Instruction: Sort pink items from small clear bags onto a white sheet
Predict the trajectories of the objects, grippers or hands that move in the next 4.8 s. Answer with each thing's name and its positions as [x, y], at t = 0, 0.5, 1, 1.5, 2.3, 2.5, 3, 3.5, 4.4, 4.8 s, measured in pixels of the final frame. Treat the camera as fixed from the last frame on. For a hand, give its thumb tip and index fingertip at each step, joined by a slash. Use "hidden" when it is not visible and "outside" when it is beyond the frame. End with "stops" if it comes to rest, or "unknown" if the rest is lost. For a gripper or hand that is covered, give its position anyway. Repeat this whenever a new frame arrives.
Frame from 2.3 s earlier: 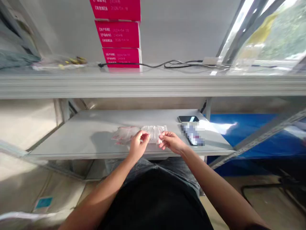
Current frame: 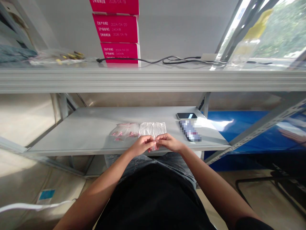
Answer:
small clear zip bag: [154, 144] [154, 145] [154, 145] [155, 145] [155, 145] [155, 145] [155, 145] [154, 142] [153, 137] [153, 141]
left hand: [156, 143]/[154, 146] [155, 142]/[152, 145] [157, 141]/[153, 147] [155, 144]/[154, 147] [153, 146]/[152, 148] [156, 142]/[154, 147] [156, 142]/[154, 147] [153, 138]/[152, 139] [153, 134]/[154, 132] [156, 138]/[156, 132]
right hand: [156, 141]/[155, 146] [156, 141]/[155, 146] [155, 144]/[153, 149] [155, 143]/[155, 147] [155, 145]/[156, 147] [155, 144]/[155, 146] [157, 143]/[156, 145] [157, 140]/[157, 143] [158, 139]/[155, 134] [156, 139]/[155, 140]

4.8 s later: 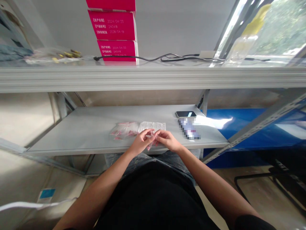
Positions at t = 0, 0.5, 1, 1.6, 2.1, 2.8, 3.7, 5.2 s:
small clear zip bag: [152, 139] [152, 140] [151, 139] [152, 133] [151, 127] [151, 128] [152, 126] [144, 114]
left hand: [155, 137]/[155, 131] [154, 136]/[156, 135] [153, 133]/[154, 135] [152, 133]/[154, 133] [152, 131]/[152, 126] [151, 131]/[153, 127] [148, 130]/[153, 125] [144, 114]/[146, 114]
right hand: [155, 137]/[154, 138] [156, 137]/[155, 139] [157, 135]/[157, 137] [157, 134]/[156, 130] [161, 138]/[157, 131] [149, 136]/[151, 124] [149, 136]/[152, 122] [154, 128]/[155, 120]

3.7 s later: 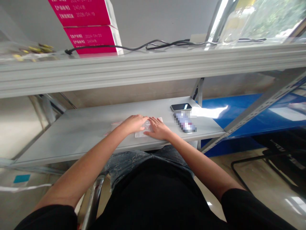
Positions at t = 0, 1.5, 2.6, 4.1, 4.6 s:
small clear zip bag: [147, 123] [137, 111] [153, 117] [155, 115] [164, 114]
left hand: [143, 128]/[148, 122] [137, 111]/[139, 112] [155, 115]/[156, 114] [147, 118]/[147, 114] [139, 134]/[142, 131]
right hand: [145, 133]/[147, 118] [149, 124]/[149, 116] [155, 119]/[154, 116] [161, 114]/[161, 116] [171, 111]/[170, 108]

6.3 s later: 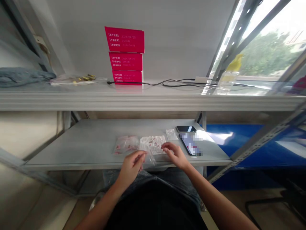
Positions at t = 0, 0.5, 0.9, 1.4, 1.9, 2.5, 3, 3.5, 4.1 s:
small clear zip bag: [149, 158] [154, 169] [152, 161] [154, 161] [154, 162] [155, 161] [156, 170] stops
left hand: [144, 155]/[147, 155] [153, 163]/[153, 166] [148, 157]/[146, 161] [144, 153]/[147, 155] [146, 155]/[148, 155] [148, 158]/[148, 155] [155, 167]/[153, 169] [155, 166]/[153, 171] [157, 168]/[155, 172]
right hand: [164, 150]/[162, 149] [157, 167]/[158, 168] [162, 160]/[158, 160] [162, 159]/[161, 162] [162, 160]/[163, 163] [163, 160]/[164, 163] [157, 167]/[156, 170] [155, 169]/[155, 174] [156, 169]/[155, 174]

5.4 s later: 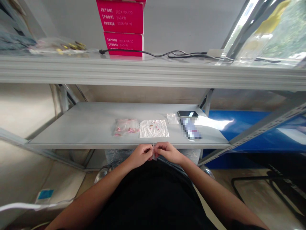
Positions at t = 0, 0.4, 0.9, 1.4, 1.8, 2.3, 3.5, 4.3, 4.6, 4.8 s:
small clear zip bag: [154, 152] [154, 152] [154, 153] [154, 153] [154, 153] [153, 151] [152, 147] [153, 145] [151, 142] [146, 131]
left hand: [153, 152]/[153, 157] [153, 153]/[154, 158] [152, 154]/[151, 158] [152, 153]/[150, 157] [151, 151]/[150, 156] [149, 146]/[148, 151] [155, 151]/[156, 143] [154, 145]/[156, 145] [151, 141]/[151, 145] [147, 132]/[147, 128]
right hand: [154, 151]/[154, 155] [153, 150]/[155, 157] [154, 154]/[156, 158] [156, 154]/[157, 157] [156, 153]/[155, 156] [157, 152]/[157, 154] [156, 149]/[158, 152] [157, 147]/[157, 149] [158, 146]/[157, 138] [161, 136]/[161, 128]

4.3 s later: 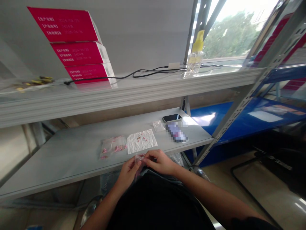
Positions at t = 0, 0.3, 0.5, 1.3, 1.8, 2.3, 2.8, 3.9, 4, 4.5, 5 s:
small clear zip bag: [140, 160] [139, 157] [132, 147] [136, 139] [135, 137] [128, 129] [143, 135] [154, 118] [157, 119] [160, 125] [159, 125]
left hand: [142, 160]/[145, 159] [137, 157]/[140, 160] [133, 148]/[133, 143] [137, 143]/[135, 139] [135, 142]/[136, 137] [129, 123]/[133, 129] [139, 130]/[139, 132] [154, 118]/[151, 114] [156, 119]/[155, 115] [157, 125]/[158, 123] [156, 123]/[156, 122]
right hand: [144, 161]/[145, 164] [145, 160]/[143, 152] [147, 149]/[146, 140] [138, 147]/[139, 134] [138, 147]/[138, 134] [138, 146]/[138, 134] [142, 138]/[142, 136] [137, 152]/[137, 140] stops

